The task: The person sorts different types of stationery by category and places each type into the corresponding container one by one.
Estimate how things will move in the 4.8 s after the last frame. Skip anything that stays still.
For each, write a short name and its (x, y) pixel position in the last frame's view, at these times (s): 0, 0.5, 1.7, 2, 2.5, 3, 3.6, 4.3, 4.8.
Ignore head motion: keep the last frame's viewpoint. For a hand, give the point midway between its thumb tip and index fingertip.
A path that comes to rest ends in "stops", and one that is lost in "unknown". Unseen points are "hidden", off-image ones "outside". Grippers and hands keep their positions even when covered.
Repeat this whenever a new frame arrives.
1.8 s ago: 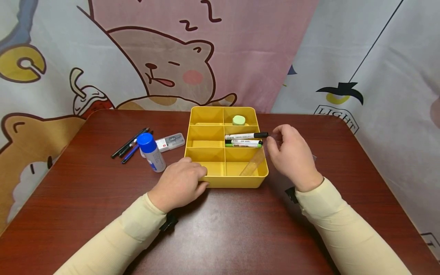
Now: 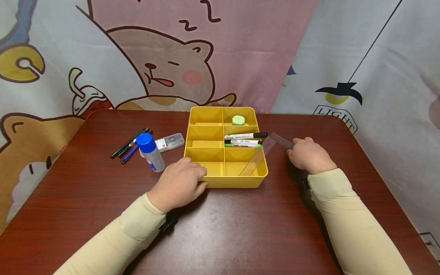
right hand: (296, 149) (295, 150) (300, 156) (300, 156) (301, 156) (301, 158) (301, 156) (301, 152) (301, 147)

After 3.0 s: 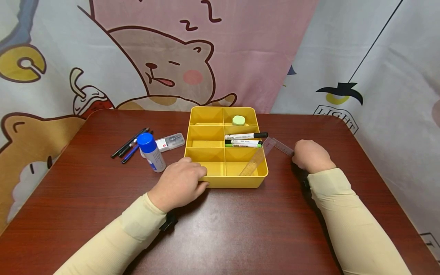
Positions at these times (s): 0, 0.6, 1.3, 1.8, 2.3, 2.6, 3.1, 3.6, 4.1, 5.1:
clear plastic ruler: (292, 153) (292, 150) (293, 148) (293, 145) (292, 141) (292, 139) (290, 136) (288, 135) (287, 135) (279, 129)
right hand: (301, 158) (302, 156) (302, 152) (301, 148) (300, 143) (299, 142) (298, 141) (296, 139) (296, 139) (287, 133)

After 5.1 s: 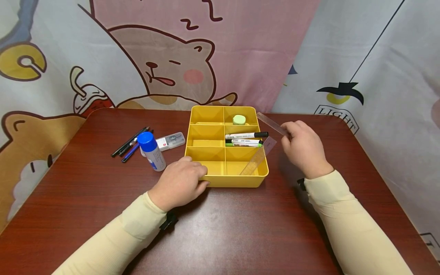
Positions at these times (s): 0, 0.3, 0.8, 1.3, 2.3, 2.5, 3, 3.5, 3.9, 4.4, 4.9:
clear plastic ruler: (280, 129) (274, 127) (264, 134) (258, 149) (250, 160) (250, 161) (248, 164) (251, 161) stops
right hand: (288, 132) (285, 130) (274, 134) (269, 144) (261, 157) (260, 159) (256, 165) (261, 147) (268, 145) (268, 155) (263, 169)

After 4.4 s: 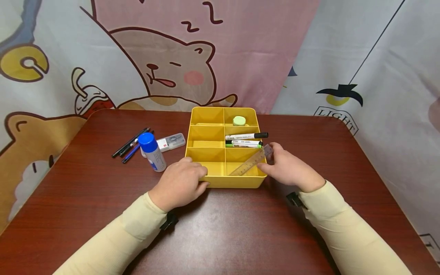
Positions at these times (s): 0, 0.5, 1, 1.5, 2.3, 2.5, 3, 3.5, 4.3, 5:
glue bottle with blue cap: (152, 153) (152, 153) (152, 153) (152, 153) (155, 152) (156, 152) (160, 137) (171, 125) (189, 113) (198, 112)
left hand: (205, 184) (205, 185) (204, 176) (161, 139) (161, 145) (161, 143) (164, 128) (174, 116) (190, 106) (199, 105)
right hand: (267, 156) (263, 169) stops

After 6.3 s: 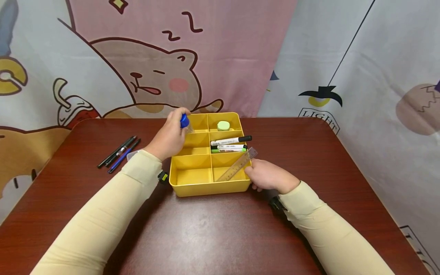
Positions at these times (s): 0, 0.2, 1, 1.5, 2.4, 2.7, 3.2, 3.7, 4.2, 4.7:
clear compass case with white label: (130, 156) (130, 156) (130, 156) (130, 156) (130, 156) (130, 156) (130, 156) (130, 156) (130, 156) (153, 151)
left hand: (189, 121) (191, 121) (194, 121) (196, 118) (191, 113) (183, 114) (163, 126) (151, 144) (147, 155) (146, 155)

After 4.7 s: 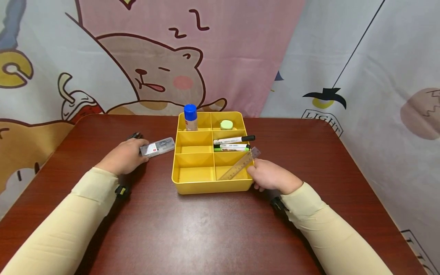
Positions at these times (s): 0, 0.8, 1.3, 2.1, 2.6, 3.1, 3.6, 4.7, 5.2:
clear compass case with white label: (156, 148) (156, 148) (156, 148) (157, 144) (158, 140) (158, 135) (166, 137) (181, 141) (185, 143)
left hand: (149, 152) (149, 151) (149, 151) (150, 148) (150, 144) (150, 141) (156, 141) (172, 144) (176, 143)

